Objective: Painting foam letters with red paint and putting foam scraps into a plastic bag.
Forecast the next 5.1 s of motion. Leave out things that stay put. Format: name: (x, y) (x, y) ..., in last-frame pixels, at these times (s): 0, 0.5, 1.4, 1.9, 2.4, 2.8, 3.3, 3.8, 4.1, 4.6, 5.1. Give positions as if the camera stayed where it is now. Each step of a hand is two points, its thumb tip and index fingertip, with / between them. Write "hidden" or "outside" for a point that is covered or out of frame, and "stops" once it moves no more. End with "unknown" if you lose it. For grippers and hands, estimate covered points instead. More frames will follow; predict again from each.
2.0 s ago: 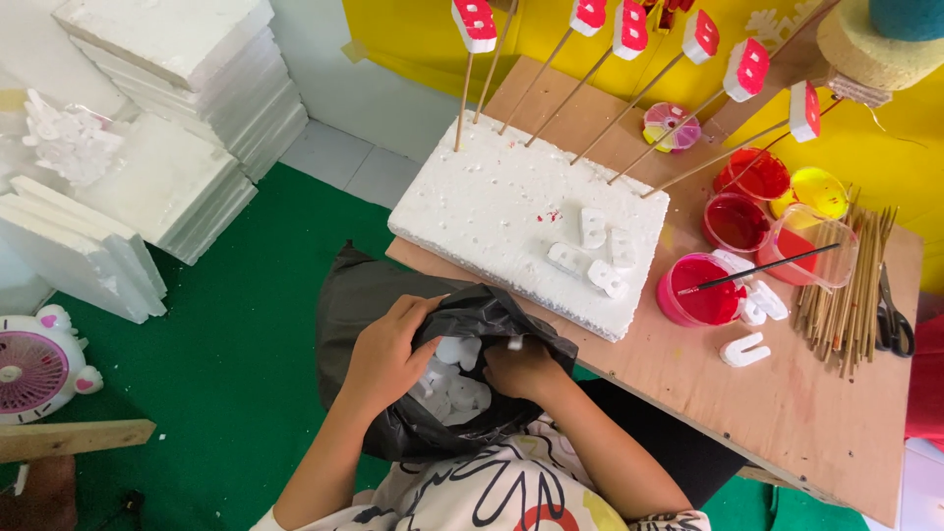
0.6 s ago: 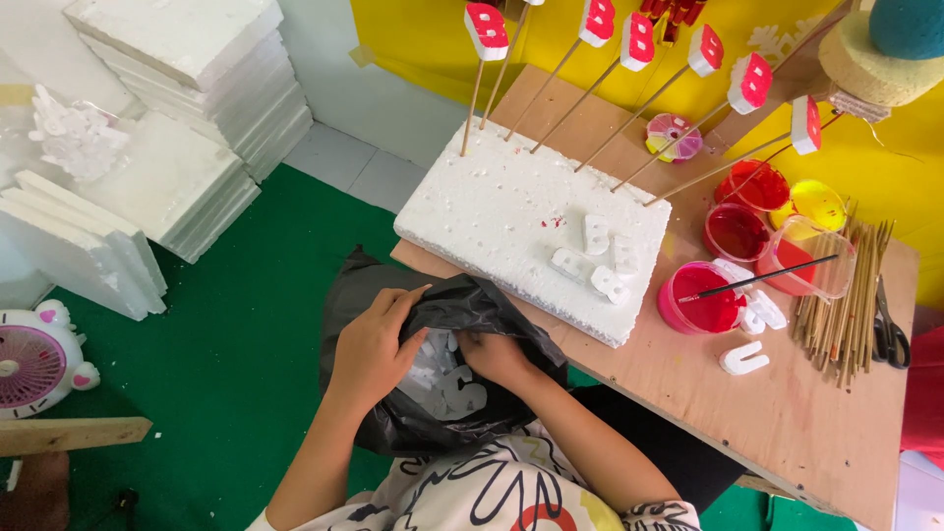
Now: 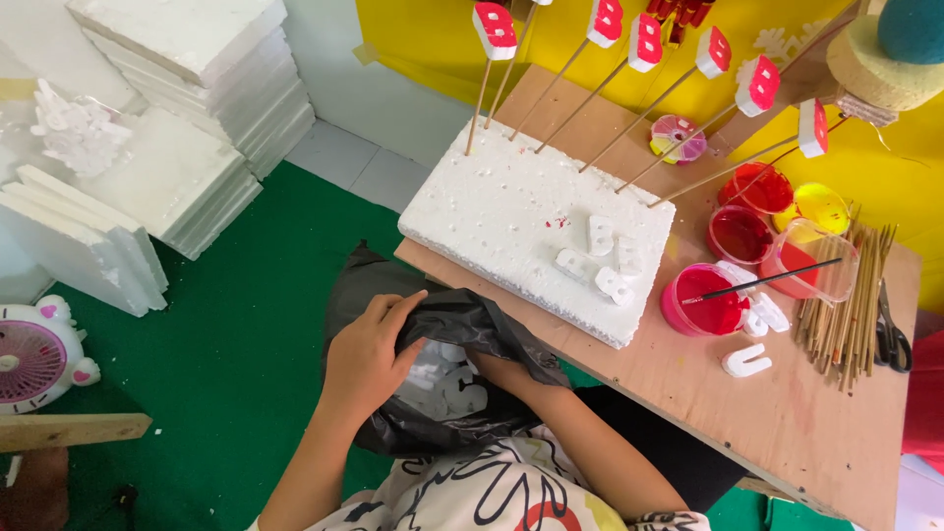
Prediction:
black plastic bag: (438, 361) (442, 361) (445, 360) (444, 361) (440, 358) (442, 358) (378, 366) (380, 394) (378, 390) (368, 393) (375, 398)
white foam letter B: hidden hidden hidden hidden hidden hidden (548, 372) (643, 258) (650, 247) (659, 234) (640, 229)
left hand: (420, 333)/(422, 298) (431, 334)/(416, 297) (433, 339)/(426, 306) (428, 330)/(416, 297) (419, 327)/(409, 296) (428, 329)/(419, 296) (288, 342)/(303, 310) (378, 368)/(390, 365) (416, 403)/(429, 355) (411, 389)/(413, 387) (443, 393)/(434, 342)
right hand: (491, 368)/(472, 344) (442, 399)/(433, 394) (477, 345)/(474, 348) (469, 351)/(461, 338) (457, 334)/(467, 332) (423, 332)/(450, 341) (560, 343)/(545, 342) (661, 262)/(655, 249) (668, 254)/(667, 242) (677, 241)/(678, 233) (659, 234)/(666, 224)

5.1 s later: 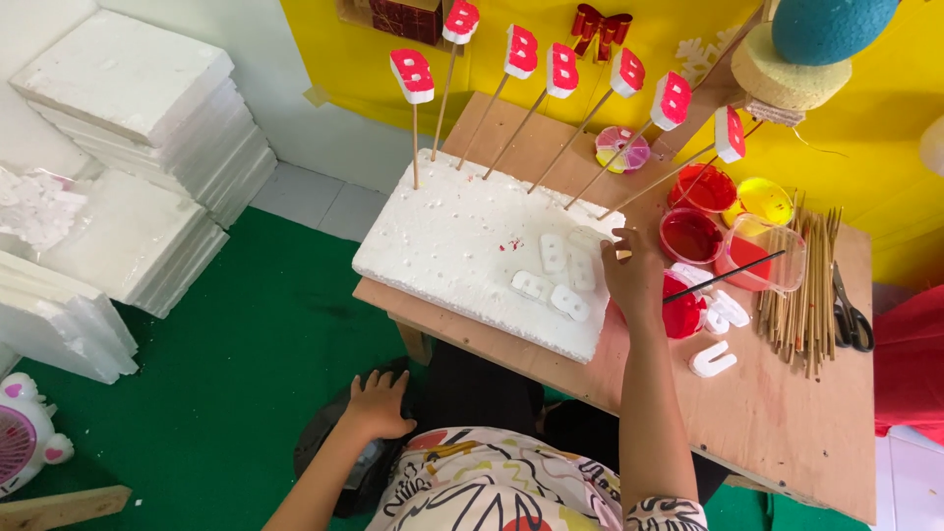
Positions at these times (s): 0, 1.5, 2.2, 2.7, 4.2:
white foam letter B: (588, 240) (645, 260) (673, 251) (662, 242) (655, 241)
black-handled paintbrush: (718, 277) (700, 276) (756, 277) (747, 280) (757, 289)
left hand: (420, 425)/(408, 373) (641, 285)/(658, 238) (670, 280)/(685, 231) (666, 268)/(674, 221) (659, 267)/(667, 222)
right hand: (606, 244)/(613, 232) (691, 283)/(690, 278) (755, 270)/(736, 278) (741, 275)/(730, 283) (751, 287)/(737, 289)

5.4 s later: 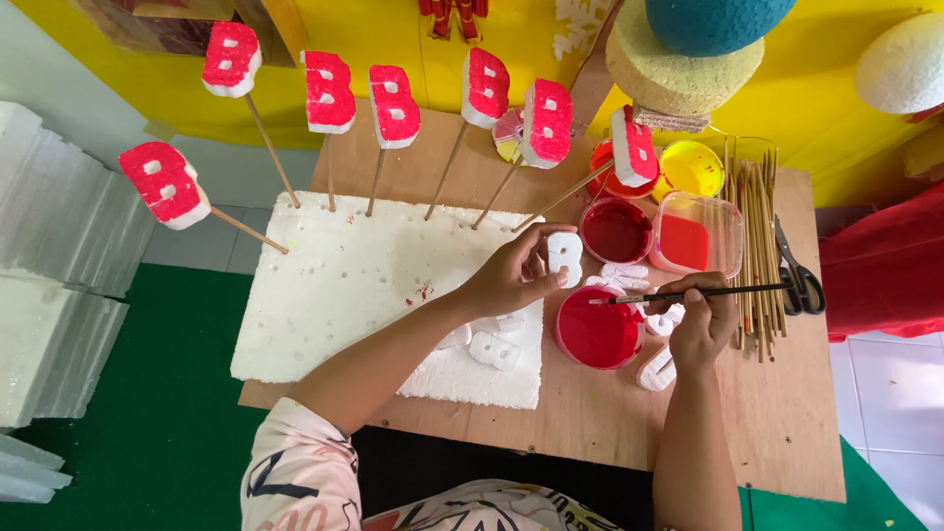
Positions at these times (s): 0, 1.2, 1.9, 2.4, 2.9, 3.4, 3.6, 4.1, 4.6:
white foam letter B: (563, 258) (565, 261) (565, 265) (564, 268) (570, 292) (562, 269) (569, 271) stops
black-handled paintbrush: (689, 294) (690, 290) (686, 289) (735, 299) (724, 290) (707, 280) (703, 277) (689, 277) (688, 279)
left hand: (564, 279)/(570, 232) (564, 282)/(570, 237) (563, 284)/(569, 242) (566, 285)/(565, 260) (569, 306)/(595, 275) (552, 270)/(585, 245) (564, 275)/(590, 247) (564, 271)/(588, 256) (563, 273)/(588, 259)
right hand: (696, 288)/(677, 291) (685, 281)/(673, 293) (689, 277)/(676, 294) (771, 278)/(753, 288) (768, 277)/(747, 272) (757, 276)/(739, 270) (743, 273)/(728, 275) (730, 276)/(714, 277) (721, 279)/(711, 280)

